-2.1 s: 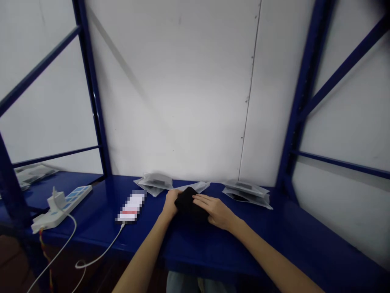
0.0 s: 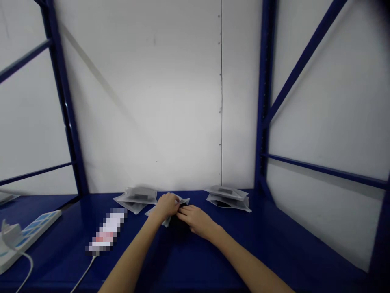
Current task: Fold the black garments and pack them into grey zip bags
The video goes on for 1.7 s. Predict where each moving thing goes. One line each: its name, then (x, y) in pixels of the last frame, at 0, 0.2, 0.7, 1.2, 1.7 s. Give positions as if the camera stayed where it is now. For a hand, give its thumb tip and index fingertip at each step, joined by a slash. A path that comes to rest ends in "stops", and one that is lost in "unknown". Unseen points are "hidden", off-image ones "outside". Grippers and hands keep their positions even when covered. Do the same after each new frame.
grey zip bag: (167, 208) (161, 213) (164, 212) (178, 203) (179, 205)
left hand: (179, 204)/(180, 203) (184, 202)/(186, 206) (184, 205)/(188, 207) (166, 220)/(171, 214) (170, 220)/(174, 221)
right hand: (189, 223)/(175, 216) (187, 225)/(172, 219) (186, 225)/(171, 220) (190, 223)/(173, 213) (188, 214)/(183, 209)

